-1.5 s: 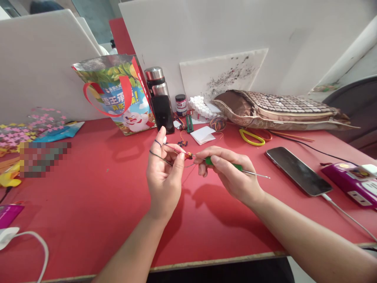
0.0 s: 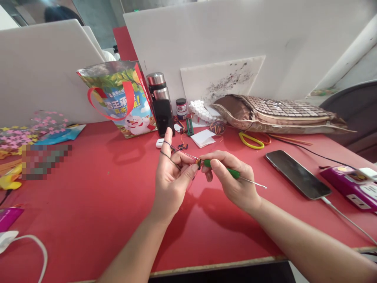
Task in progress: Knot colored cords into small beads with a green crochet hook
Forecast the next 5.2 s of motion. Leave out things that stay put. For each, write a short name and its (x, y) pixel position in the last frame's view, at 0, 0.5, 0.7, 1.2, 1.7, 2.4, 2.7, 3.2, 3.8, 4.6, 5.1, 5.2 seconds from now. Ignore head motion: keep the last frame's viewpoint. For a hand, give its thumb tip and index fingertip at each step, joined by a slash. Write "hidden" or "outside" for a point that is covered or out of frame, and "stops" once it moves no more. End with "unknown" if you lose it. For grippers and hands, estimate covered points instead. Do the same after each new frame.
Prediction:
green crochet hook: (226, 170) (224, 171) (222, 172) (218, 180) (213, 182) (215, 172) (218, 173) (209, 163) (220, 169) (226, 161) stops
colored cords with knotted bead: (198, 163) (198, 162) (196, 161) (195, 165) (192, 167) (196, 163) (195, 163) (193, 163) (205, 179) (200, 172) stops
left hand: (199, 161)/(166, 130) (197, 160)/(170, 129) (197, 160)/(169, 129) (195, 161)/(171, 128) (198, 162)/(172, 129) (197, 161)/(176, 132) (196, 161)/(179, 132) (196, 161)/(180, 133) (212, 178)/(208, 140) (204, 170)/(195, 134) (203, 169)/(191, 133) (202, 168)/(191, 133)
right hand: (210, 161)/(200, 164) (209, 163)/(199, 160) (207, 170)/(196, 158) (203, 176)/(192, 162) (204, 177)/(191, 161) (206, 165)/(195, 154) (209, 164)/(196, 155) (207, 152)/(196, 155) (208, 154)/(209, 175) (217, 145)/(214, 167) (219, 144)/(215, 166) (220, 143)/(215, 166)

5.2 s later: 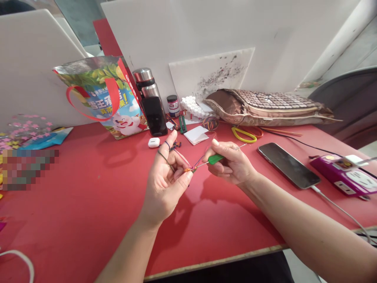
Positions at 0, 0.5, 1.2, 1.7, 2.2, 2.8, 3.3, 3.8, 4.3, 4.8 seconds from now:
green crochet hook: (217, 158) (217, 157) (219, 156) (220, 158) (217, 163) (213, 174) (213, 169) (212, 171) (210, 168) (209, 166)
colored cords with knotted bead: (190, 169) (190, 168) (187, 164) (185, 161) (181, 160) (177, 159) (177, 160) (181, 161) stops
left hand: (193, 167)/(180, 131) (192, 166)/(179, 132) (188, 164)/(174, 132) (187, 161)/(166, 134) (184, 159)/(162, 140) (178, 158)/(159, 142) (177, 158)/(158, 142) (180, 160)/(163, 144) (183, 158)/(169, 145) (184, 156)/(166, 142)
right hand: (211, 140)/(207, 163) (212, 138)/(205, 162) (213, 139)/(205, 161) (211, 141)/(202, 161) (210, 144)/(196, 164) (206, 158)/(189, 170) (208, 152)/(191, 168) (205, 157)/(189, 170) (201, 155)/(191, 168) (197, 157)/(189, 164)

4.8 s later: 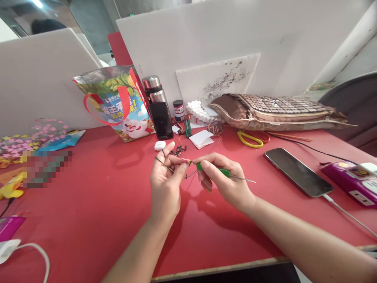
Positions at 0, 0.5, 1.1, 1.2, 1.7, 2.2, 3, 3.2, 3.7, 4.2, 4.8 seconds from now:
green crochet hook: (214, 170) (203, 182) (212, 182) (213, 180) (219, 172) (220, 172) (230, 162) (233, 160) (231, 163) (224, 164) (216, 167)
colored cords with knotted bead: (188, 162) (186, 164) (185, 163) (186, 163) (188, 164) (189, 164) (198, 173) (201, 178) (203, 185) (200, 173) (191, 168)
left hand: (190, 160)/(173, 145) (189, 163)/(174, 145) (183, 163)/(178, 139) (183, 163)/(180, 138) (188, 163)/(187, 140) (188, 164)/(191, 151) (197, 174)/(205, 143) (202, 178)/(205, 143) (204, 184)/(200, 141) (201, 170)/(188, 137) (195, 164)/(179, 138)
right hand: (203, 161)/(195, 167) (192, 177)/(184, 168) (195, 174)/(190, 173) (196, 172)/(191, 173) (200, 166)/(199, 174) (201, 166)/(201, 174) (208, 165)/(214, 173) (212, 167)/(218, 172) (215, 165)/(218, 171) (214, 158)/(208, 166) (206, 164)/(201, 169)

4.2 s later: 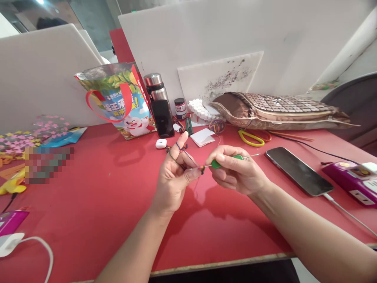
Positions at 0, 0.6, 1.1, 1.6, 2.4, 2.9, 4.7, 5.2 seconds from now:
green crochet hook: (226, 161) (218, 164) (218, 158) (214, 166) (212, 161) (211, 158) (194, 165) (191, 163)
colored cords with knotted bead: (201, 170) (193, 165) (194, 157) (192, 165) (194, 158) (192, 157) (184, 162) (181, 159)
left hand: (203, 167)/(189, 135) (196, 161)/(181, 135) (195, 157)/(181, 139) (195, 160)/(183, 142) (197, 158)/(182, 141) (194, 156)/(184, 144) (189, 160)/(180, 143) (186, 157)/(178, 141)
right hand: (215, 155)/(209, 164) (208, 161)/(203, 166) (208, 150)/(202, 154) (202, 164)/(197, 164) (200, 156)/(196, 157) (200, 154)/(195, 157) unknown

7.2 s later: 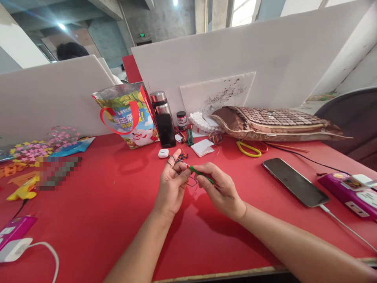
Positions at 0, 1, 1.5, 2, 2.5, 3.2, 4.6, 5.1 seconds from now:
green crochet hook: (203, 176) (216, 166) (219, 166) (212, 169) (207, 167) (207, 166) (216, 166) (220, 165)
colored cords with knotted bead: (188, 169) (187, 170) (190, 178) (196, 177) (191, 168) (191, 167) (191, 170) (191, 171)
left hand: (194, 168)/(180, 149) (190, 171)/(177, 147) (191, 177)/(186, 149) (199, 178)/(191, 151) (192, 166)/(179, 149) (191, 165)/(173, 146) (193, 169)/(172, 144) (193, 170)/(174, 143)
right hand: (199, 178)/(192, 172) (213, 163)/(208, 165) (219, 162)/(215, 167) (214, 163)/(209, 168) (208, 162)/(203, 166) (207, 162)/(205, 165) (212, 163)/(205, 163) (216, 163)/(210, 164)

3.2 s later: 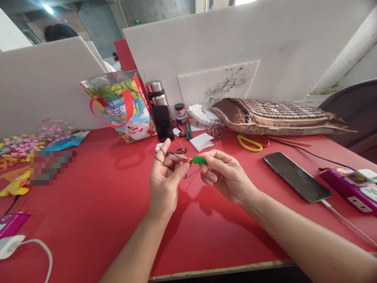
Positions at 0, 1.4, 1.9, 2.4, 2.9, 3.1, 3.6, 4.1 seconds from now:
green crochet hook: (206, 161) (216, 162) (220, 160) (225, 160) (226, 162) (226, 163) (211, 164) (204, 161)
colored cords with knotted bead: (189, 162) (189, 166) (189, 166) (192, 172) (194, 177) (194, 178) (194, 169) (191, 161)
left hand: (189, 160)/(169, 140) (191, 164)/(168, 138) (190, 165)/(171, 137) (195, 169)/(179, 138) (197, 175)/(187, 143) (197, 177)/(191, 147) (196, 167)/(177, 138) (193, 163)/(173, 142)
right hand: (206, 157)/(204, 160) (212, 158)/(204, 158) (216, 158)/(209, 159) (219, 158)/(213, 160) (222, 159)/(214, 163) (222, 160)/(214, 163) (210, 159)/(203, 162) (205, 155)/(198, 158)

